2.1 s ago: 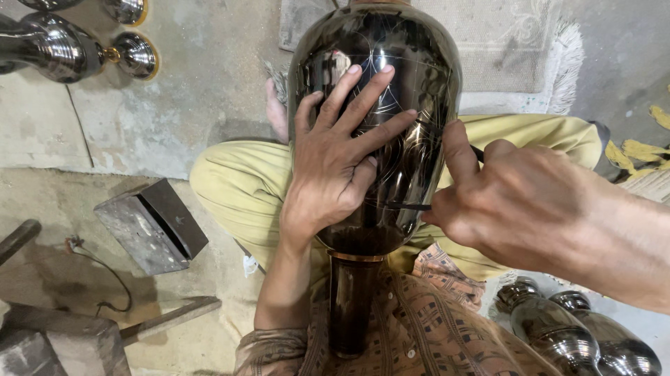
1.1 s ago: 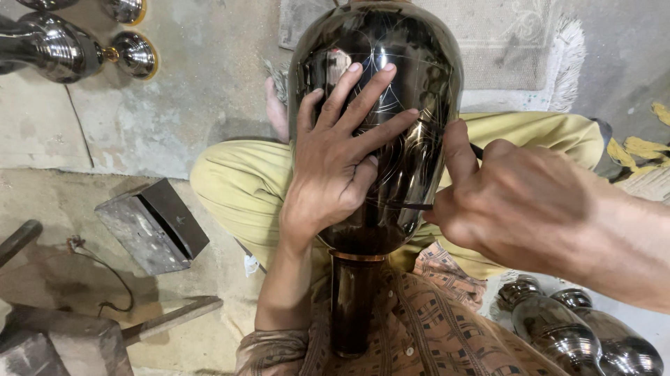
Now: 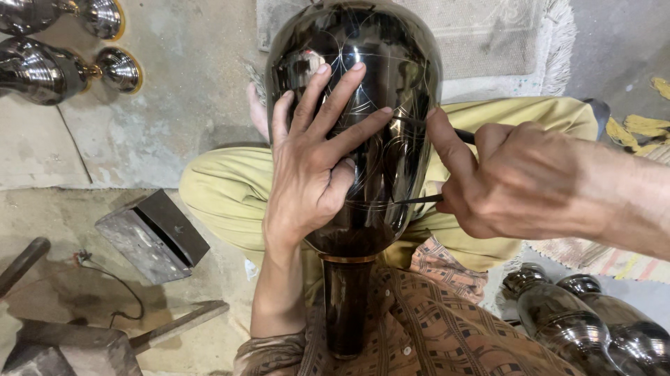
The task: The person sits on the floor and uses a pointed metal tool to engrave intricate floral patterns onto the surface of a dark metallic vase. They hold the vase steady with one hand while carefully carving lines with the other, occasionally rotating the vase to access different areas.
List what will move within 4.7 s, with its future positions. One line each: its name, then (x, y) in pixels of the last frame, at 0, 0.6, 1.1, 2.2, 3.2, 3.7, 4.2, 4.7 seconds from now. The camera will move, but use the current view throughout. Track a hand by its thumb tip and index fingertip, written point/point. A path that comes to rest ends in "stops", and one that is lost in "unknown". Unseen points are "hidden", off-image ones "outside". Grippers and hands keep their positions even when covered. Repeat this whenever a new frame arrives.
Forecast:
black pointed metal divider compass: (450, 167) (451, 170) (455, 159) (470, 49) (515, 92) (507, 84) (504, 84) (497, 89)
left hand: (349, 167)/(387, 115) (349, 167)/(384, 116) (350, 168)/(385, 112) (262, 129)/(258, 79) (361, 176)/(376, 143) (398, 176)/(412, 117) (394, 178)/(413, 115) (395, 177)/(411, 120)
right hand: (467, 171)/(504, 154) (465, 180)/(497, 154) (475, 170)/(468, 148) (499, 41)/(446, 50) (478, 124)/(509, 39) (484, 118)/(483, 33) (480, 121)/(473, 38) (476, 123)/(460, 38)

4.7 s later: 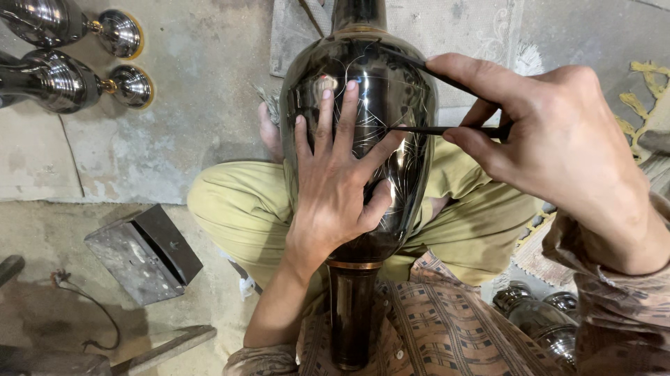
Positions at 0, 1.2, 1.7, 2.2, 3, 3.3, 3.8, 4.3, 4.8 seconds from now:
large dark engraved metal vase: (359, 157) (354, 163) (354, 163) (347, 166) (345, 165) (346, 164) stops
black pointed metal divider compass: (469, 102) (427, 94) (427, 94) (414, 167) (404, 175) (408, 175) (409, 176) (412, 174) (425, 174)
left hand: (386, 185)/(399, 134) (382, 188)/(386, 125) (381, 187)/(388, 136) (306, 172)/(310, 139) (313, 167)/(322, 131) (313, 168)/(322, 131) (318, 170)/(337, 133) (352, 160)/(379, 120) (353, 166)/(381, 124)
right hand: (454, 132)/(438, 61) (453, 108)/(395, 52) (450, 107)/(401, 52) (391, 207)/(436, 185) (402, 199)/(398, 193) (412, 200)/(417, 198) (400, 198)/(400, 196) (421, 199)/(409, 200) (446, 187)/(423, 191)

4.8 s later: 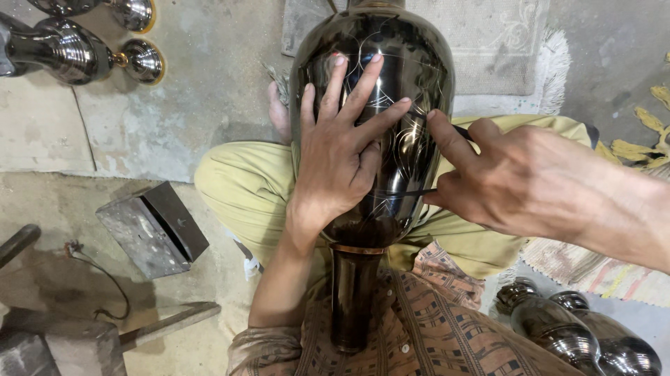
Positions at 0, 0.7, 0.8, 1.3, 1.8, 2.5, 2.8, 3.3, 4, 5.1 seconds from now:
black pointed metal divider compass: (448, 160) (457, 156) (456, 158) (449, 162) (456, 158) (464, 151) (464, 152) (502, 99) (457, 90) (515, 129)
left hand: (373, 148)/(405, 104) (375, 154)/(406, 104) (374, 156)/(406, 105) (373, 155)/(406, 107) (372, 152)/(403, 105) (370, 152)/(403, 105) (370, 154)/(402, 108) (308, 121)/(314, 70) (290, 112)/(284, 70) (354, 158)/(347, 140)
right hand: (470, 174)/(444, 177) (485, 174)/(444, 175) (473, 185)/(424, 183) (447, 188)/(424, 182) (467, 190)/(429, 184) (475, 190)/(488, 150) (478, 186)/(474, 154) (491, 131)/(499, 122) (451, 83)/(444, 70) (485, 144)/(536, 74)

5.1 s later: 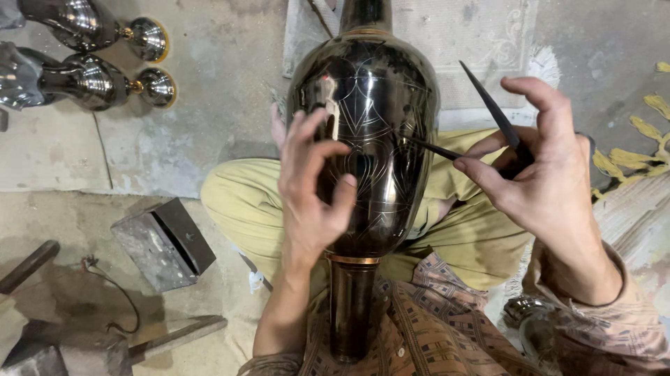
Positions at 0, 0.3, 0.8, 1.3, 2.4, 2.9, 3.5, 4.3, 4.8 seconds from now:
black pointed metal divider compass: (497, 141) (498, 124) (489, 116) (486, 116) (421, 172) (428, 172) (446, 171) stops
left hand: (349, 170)/(342, 153) (410, 197)/(411, 155) (412, 197)/(409, 137) (413, 196)/(410, 136) (327, 172)/(335, 139) (335, 175)/(348, 134) (346, 173)/(372, 128) (399, 215)/(364, 119) (400, 212)/(363, 117)
right hand: (471, 155)/(512, 89) (470, 142)/(484, 78) (464, 140)/(464, 78) (463, 142)/(459, 78) (389, 205)/(438, 182) (429, 182)/(412, 184) (455, 194)/(460, 173) (436, 209)/(468, 178) (437, 213)/(467, 179)

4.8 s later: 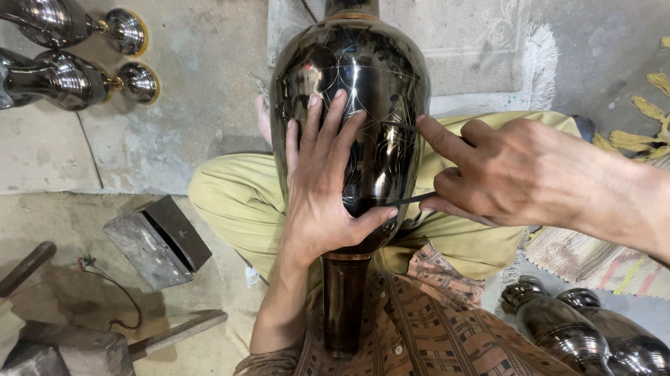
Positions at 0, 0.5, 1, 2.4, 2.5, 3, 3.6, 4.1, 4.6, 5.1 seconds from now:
black pointed metal divider compass: (446, 165) (445, 165) (446, 164) (405, 172) (407, 171) (416, 172) (435, 174) (437, 175) (441, 168) (443, 166)
left hand: (397, 210)/(355, 111) (398, 208)/(354, 111) (393, 209)/(350, 116) (347, 164)/(374, 116) (349, 159)/(377, 119) (349, 162)/(379, 123) stops
right hand: (436, 210)/(466, 173) (437, 211)/(462, 174) (427, 208)/(458, 174) (385, 195)/(435, 194) (398, 200)/(444, 198) (405, 210)/(459, 196) (446, 176)/(455, 170) (450, 169)/(441, 163) (453, 200)/(452, 170) (443, 199)/(472, 155)

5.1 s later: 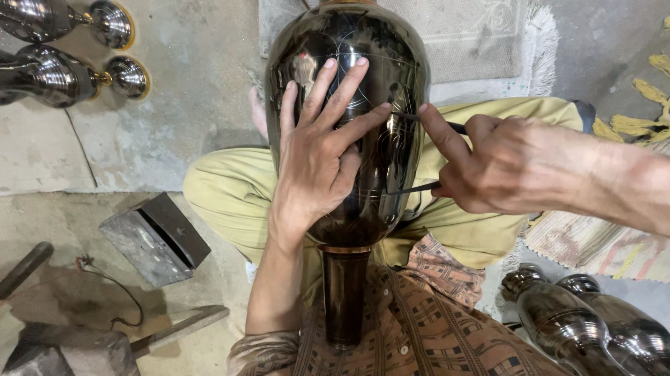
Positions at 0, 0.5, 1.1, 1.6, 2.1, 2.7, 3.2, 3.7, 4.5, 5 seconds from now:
black pointed metal divider compass: (446, 155) (452, 149) (455, 133) (460, 49) (453, 22) (511, 104) (499, 100) (495, 98) (486, 98) (443, 95)
left hand: (349, 156)/(383, 111) (349, 154)/(386, 109) (346, 139)/(365, 87) (266, 107)/(262, 72) (265, 129)/(254, 87) (302, 150)/(300, 112) (410, 183)/(405, 128) (414, 184)/(402, 124) (415, 182)/(404, 120) (396, 161)/(385, 123)
right hand: (446, 189)/(476, 143) (459, 179)/(487, 135) (456, 174)/(462, 146) (457, 44)/(440, 48) (445, 33)/(431, 13) (471, 125)/(504, 51) (468, 127)/(485, 47) (465, 125)/(466, 52) (460, 127)/(454, 53) (455, 100)/(409, 67)

